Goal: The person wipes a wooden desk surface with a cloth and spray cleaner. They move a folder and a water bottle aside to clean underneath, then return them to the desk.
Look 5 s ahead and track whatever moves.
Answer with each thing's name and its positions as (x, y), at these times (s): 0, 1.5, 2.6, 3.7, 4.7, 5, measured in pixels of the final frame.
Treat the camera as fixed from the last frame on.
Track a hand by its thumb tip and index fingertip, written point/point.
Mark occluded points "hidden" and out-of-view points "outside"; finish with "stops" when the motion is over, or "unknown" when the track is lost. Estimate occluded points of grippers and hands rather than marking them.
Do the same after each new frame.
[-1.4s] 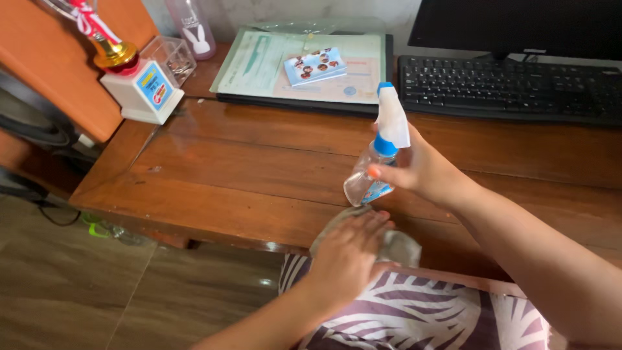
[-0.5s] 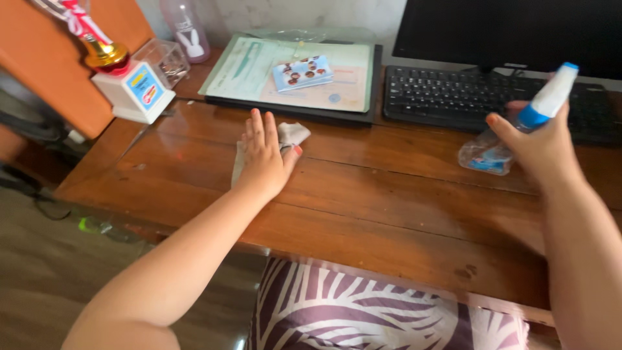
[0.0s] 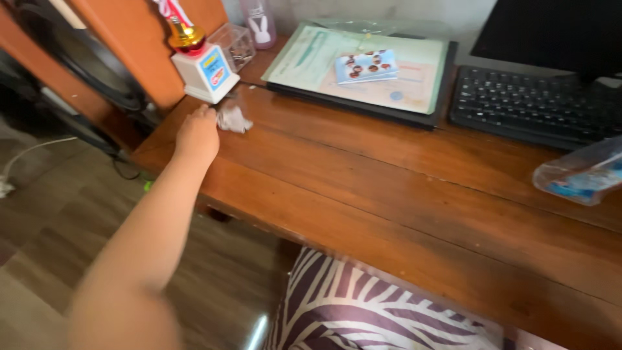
gray cleaning cloth: (225, 119) (173, 141) (182, 143) (237, 169) (411, 211) (401, 205)
left hand: (214, 121)/(215, 119) (176, 155)/(166, 159) (177, 157)/(172, 160) (232, 169)/(225, 174) (364, 182)/(347, 152) (311, 181)/(282, 145)
right hand: (558, 173)/(601, 125) (453, 201)/(444, 186) (450, 209)/(442, 193) (440, 199)/(436, 186) (473, 195)/(493, 155) (410, 242)/(401, 193)

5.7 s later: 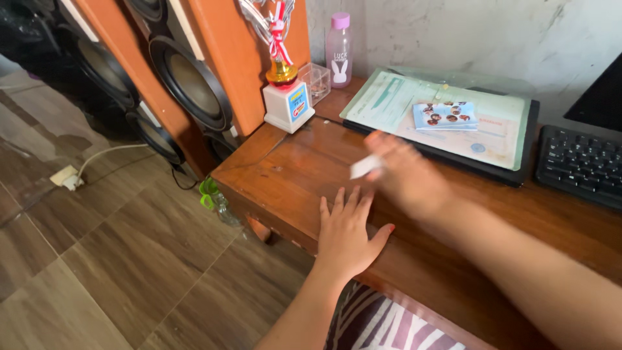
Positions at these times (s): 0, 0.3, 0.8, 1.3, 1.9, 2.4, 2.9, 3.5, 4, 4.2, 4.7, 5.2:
gray cleaning cloth: (374, 165) (403, 185) (541, 280) (406, 286) (377, 196) (555, 248) (490, 227) (495, 284) outside outside outside outside
left hand: (389, 228)/(367, 193) (382, 227)/(365, 194) (385, 225)/(366, 193) (369, 214)/(350, 177) (366, 212)/(343, 172) (391, 224)/(369, 189) (439, 252)/(417, 207) (440, 255)/(415, 211) (441, 261)/(426, 218) (470, 277)/(455, 228) (513, 300)/(509, 254) (506, 299)/(505, 255)
right hand: (375, 177)/(374, 141) (387, 199)/(373, 180) (520, 285)/(488, 250) (406, 291)/(392, 286) (383, 218)/(366, 199) (558, 261)/(554, 230) (511, 242)/(488, 218) (487, 323)/(459, 290) outside outside outside outside

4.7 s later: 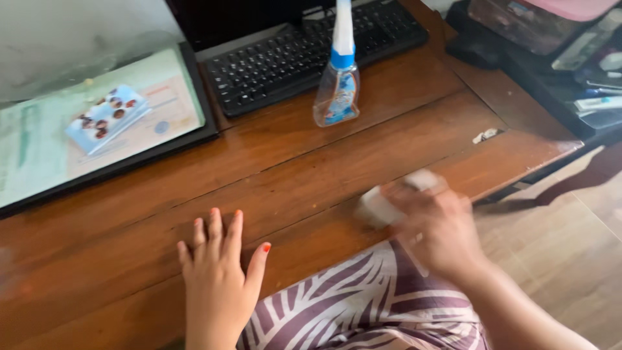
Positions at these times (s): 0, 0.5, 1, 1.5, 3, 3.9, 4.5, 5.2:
gray cleaning cloth: (398, 198) (417, 166) (385, 190) (397, 144) (329, 178) (237, 147) (241, 176) (230, 182)
left hand: (265, 246)/(235, 213) (265, 245)/(239, 211) (265, 250)/(240, 213) (265, 251)/(238, 215) (233, 204)/(220, 162) (212, 197)/(198, 162) stops
right hand: (403, 227)/(394, 214) (403, 200)/(398, 195) (388, 223)/(383, 200) (383, 163)/(362, 145) (323, 199)/(301, 176) (238, 164)/(219, 143) (259, 198)/(244, 178) (249, 211)/(221, 195)

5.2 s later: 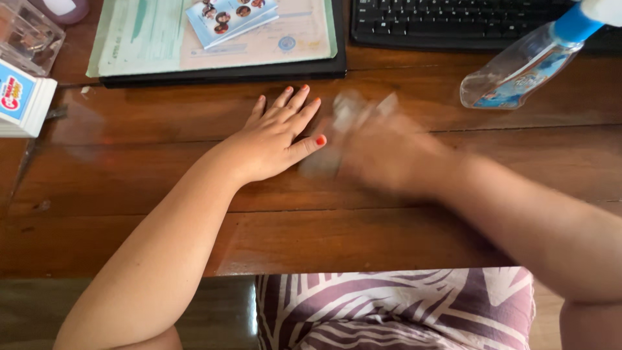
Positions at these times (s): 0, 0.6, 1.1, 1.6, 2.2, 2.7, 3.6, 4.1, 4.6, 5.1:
clear spray bottle with white and blue trigger: (533, 58) (533, 58) (533, 58) (533, 58) (533, 58) (533, 58) (533, 58) (533, 58) (537, 58) (424, 171)
gray cleaning cloth: (345, 131) (372, 89) (260, 178) (215, 234) (102, 134) (305, 98) (572, 152) (551, 205) outside outside
left hand: (322, 142)/(313, 98) (322, 131)/(312, 80) (190, 167)/(156, 119) (148, 195)/(121, 161) (91, 186)/(97, 160) (122, 193)/(109, 165) (266, 247)/(224, 202) (413, 258)/(403, 185) (611, 48)/outside (451, 101)/(473, 134)
right hand: (356, 170)/(328, 142) (359, 120)/(342, 91) (285, 200)/(253, 180) (232, 266)/(188, 253) (122, 179)/(126, 164) (323, 116)/(302, 89) (559, 187)/(554, 184) (587, 234)/(560, 210) (551, 166)/(577, 121) outside

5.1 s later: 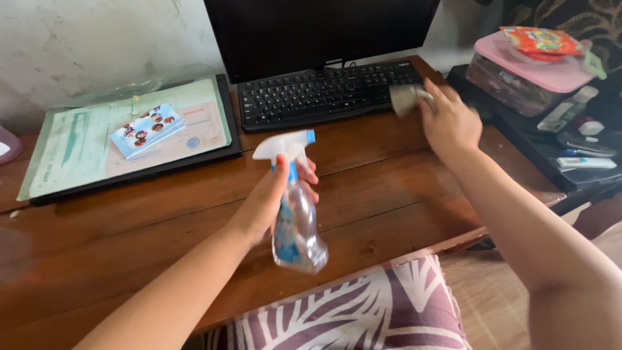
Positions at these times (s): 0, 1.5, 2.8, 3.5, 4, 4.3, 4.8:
clear spray bottle with white and blue trigger: (294, 206) (272, 225) (261, 188) (266, 180) stops
gray cleaning cloth: (411, 98) (456, 179) (486, 236) (348, 227) (470, 142) (365, 174) (426, 118)
left hand: (278, 157)/(314, 174) (251, 183)/(289, 190) (270, 186)/(238, 149) (266, 214)/(240, 177) (348, 290)/(367, 248) (346, 284)/(352, 228) (347, 289)/(354, 232)
right hand: (418, 107)/(424, 87) (475, 201)/(451, 186) (453, 232)/(477, 223) (351, 263)/(339, 243) (455, 155)/(459, 139) (361, 204)/(341, 180) (417, 121)/(420, 105)

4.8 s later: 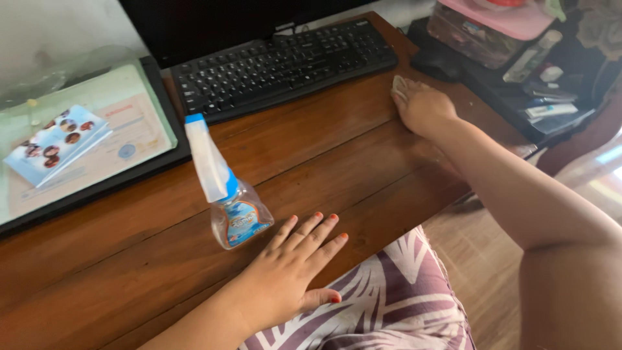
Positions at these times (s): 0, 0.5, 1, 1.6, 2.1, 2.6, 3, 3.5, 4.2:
gray cleaning cloth: (401, 89) (325, 147) (466, 132) (350, 225) (481, 161) (428, 154) (430, 142) (395, 137) (340, 117)
left hand: (341, 301)/(342, 234) (339, 306)/(343, 235) (339, 311)/(344, 237) (329, 283)/(318, 207) (331, 284)/(329, 220) (331, 287)/(328, 221) (330, 292)/(328, 225) stops
right hand: (393, 94)/(394, 75) (334, 175)/(322, 149) (463, 157)/(444, 140) (356, 265)/(333, 251) (460, 179)/(450, 161) (433, 176)/(423, 154) (430, 158)/(424, 146) (408, 146)/(395, 130) (347, 125)/(330, 118)

